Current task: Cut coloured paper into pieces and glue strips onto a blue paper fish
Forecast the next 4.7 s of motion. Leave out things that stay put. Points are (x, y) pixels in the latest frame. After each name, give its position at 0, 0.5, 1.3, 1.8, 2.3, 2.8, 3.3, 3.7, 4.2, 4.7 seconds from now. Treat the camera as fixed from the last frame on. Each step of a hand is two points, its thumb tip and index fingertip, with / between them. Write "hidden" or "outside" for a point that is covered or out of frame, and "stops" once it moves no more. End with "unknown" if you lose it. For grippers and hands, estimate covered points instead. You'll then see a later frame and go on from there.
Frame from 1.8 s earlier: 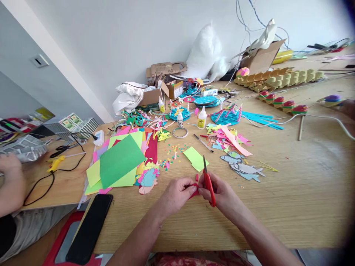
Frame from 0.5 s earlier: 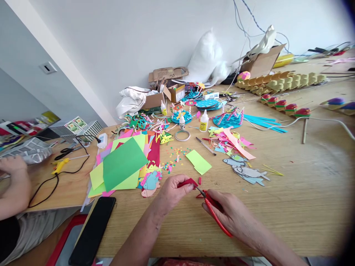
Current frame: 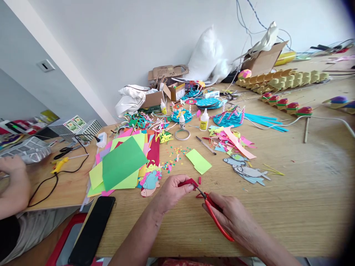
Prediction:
red-handled scissors: (213, 209) (213, 208) (213, 209) (213, 209) (220, 192) (214, 184) (216, 207) (211, 205) stops
small red paper strip: (188, 183) (191, 186) (193, 189) (194, 191) (197, 190) (194, 188) (185, 179) (187, 181) stops
left hand: (196, 186)/(200, 188) (194, 183)/(197, 188) (200, 187)/(201, 194) (200, 188)/(201, 194) (199, 188)/(199, 196) (203, 194)/(200, 196) (192, 183)/(189, 187) (195, 186)/(196, 188) (196, 187)/(198, 187) (197, 189)/(197, 190)
right hand: (205, 201)/(212, 215) (206, 200)/(211, 215) (207, 201)/(210, 214) (207, 200)/(212, 216) (207, 195)/(212, 199) (202, 192)/(205, 188) (208, 201)/(215, 211) (204, 201)/(212, 210) (205, 201)/(212, 211) (206, 202)/(212, 214)

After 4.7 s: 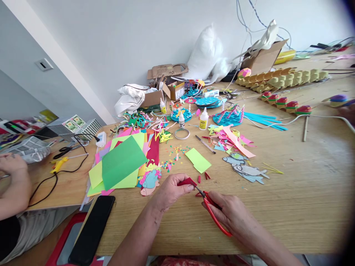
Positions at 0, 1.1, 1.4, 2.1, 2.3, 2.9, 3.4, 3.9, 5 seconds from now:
red-handled scissors: (211, 206) (210, 206) (211, 207) (212, 183) (211, 182) (211, 206) (208, 203) (209, 204) (210, 206)
small red paper strip: (187, 182) (192, 188) (193, 191) (196, 188) (192, 186) (182, 177) (186, 180) (187, 180) (192, 185)
left hand: (196, 188)/(196, 189) (198, 187)/(199, 192) (199, 189)/(200, 194) (199, 187)/(200, 194) (201, 191)/(200, 192) (188, 181)/(188, 183) (194, 185)/(196, 184) (196, 186)/(196, 187) (197, 186)/(198, 191)
right hand: (205, 200)/(212, 213) (204, 200)/(210, 213) (205, 200)/(210, 214) (198, 190)/(204, 187) (198, 188)/(203, 186) (203, 200)/(210, 210) (201, 199)/(208, 207) (202, 200)/(209, 209) (202, 198)/(209, 212)

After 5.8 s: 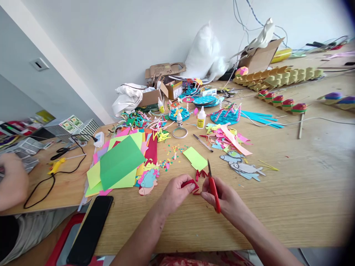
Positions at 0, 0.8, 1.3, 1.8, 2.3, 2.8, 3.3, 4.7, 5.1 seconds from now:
red-handled scissors: (214, 187) (212, 204) (206, 205) (206, 204) (207, 205) (208, 205) (208, 205) (211, 182) (213, 201)
small red paper strip: (191, 184) (182, 177) (184, 178) (185, 179) (186, 181) (187, 180) (187, 179) (192, 184) (184, 180)
left hand: (196, 185)/(196, 189) (187, 180)/(188, 182) (190, 181)/(192, 184) (193, 184)/(195, 184) (194, 185)/(197, 186) (194, 184)/(196, 186) (194, 184)/(196, 185) (198, 188)/(198, 190) (191, 183)/(190, 186)
right hand: (200, 192)/(205, 191) (202, 199)/(210, 208) (200, 199)/(204, 207) (199, 199)/(206, 208) (201, 201)/(206, 210) (200, 200)/(207, 211) (202, 198)/(208, 211) (196, 188)/(203, 186) (202, 196)/(209, 205)

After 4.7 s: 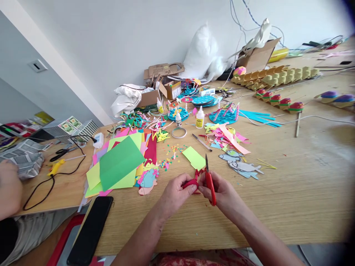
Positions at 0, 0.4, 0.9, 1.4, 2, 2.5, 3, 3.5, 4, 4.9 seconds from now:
red-handled scissors: (210, 181) (212, 200) (210, 205) (208, 204) (208, 204) (207, 203) (212, 200) (209, 180) (211, 205) (209, 203)
small red paper strip: (191, 183) (183, 179) (185, 179) (186, 179) (185, 179) (187, 182) (187, 181) (190, 183) (181, 175) (186, 177)
left hand: (197, 187)/(197, 189) (190, 182)/(190, 185) (192, 182)/(191, 186) (193, 183)/(193, 186) (192, 184)/(193, 186) (194, 187)/(196, 188) (194, 185)/(193, 188) (199, 189)/(197, 188) (188, 179)/(186, 182) (194, 183)/(193, 185)
right hand: (195, 187)/(202, 185) (201, 195)/(208, 203) (200, 199)/(207, 209) (200, 198)/(206, 208) (201, 197)/(207, 211) (199, 197)/(205, 209) (201, 194)/(208, 204) (195, 187)/(201, 184) (201, 198)/(207, 207) (200, 196)/(208, 210)

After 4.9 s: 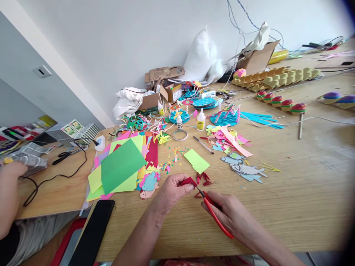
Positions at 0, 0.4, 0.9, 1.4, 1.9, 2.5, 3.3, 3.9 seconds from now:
red-handled scissors: (212, 208) (212, 206) (211, 206) (213, 185) (212, 183) (214, 208) stops
small red paper strip: (188, 181) (190, 184) (194, 187) (196, 188) (194, 187) (186, 180) (188, 183) (192, 188)
left hand: (196, 186)/(195, 188) (193, 182)/(193, 189) (197, 186)/(196, 192) (200, 188)/(201, 193) (202, 191)/(199, 195) (191, 182)/(191, 185) (193, 185)/(192, 189) (194, 186)/(194, 193)
right hand: (203, 200)/(211, 214) (203, 199)/(206, 212) (202, 199)/(210, 213) (200, 193)/(206, 190) (196, 190)/(204, 189) (203, 202)/(212, 213) stops

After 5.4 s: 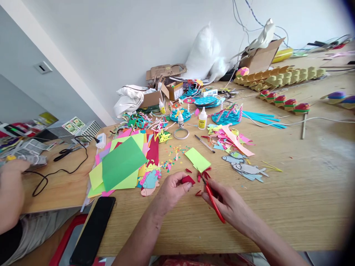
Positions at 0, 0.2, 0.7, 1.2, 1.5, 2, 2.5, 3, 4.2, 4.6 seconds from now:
red-handled scissors: (212, 197) (213, 206) (211, 204) (212, 205) (211, 205) (211, 205) (218, 201) (213, 182) (212, 208) (211, 206)
small red paper strip: (188, 180) (185, 177) (189, 179) (190, 179) (191, 182) (193, 186) (194, 184) (194, 186) (190, 180) (191, 182)
left hand: (194, 184)/(193, 187) (191, 181)/(190, 183) (195, 184)/(195, 186) (196, 185)/(195, 187) (193, 181)/(194, 186) (195, 184)/(195, 191) (195, 184)/(195, 190) (200, 190)/(202, 192) (196, 186)/(197, 189) (194, 183)/(196, 187)
right hand: (201, 193)/(207, 199) (203, 199)/(211, 210) (202, 200)/(212, 210) (203, 198)/(213, 211) (203, 198)/(210, 211) (203, 198)/(211, 212) (205, 194)/(212, 205) (198, 185)/(203, 186) (203, 200)/(212, 212) (204, 199)/(212, 213)

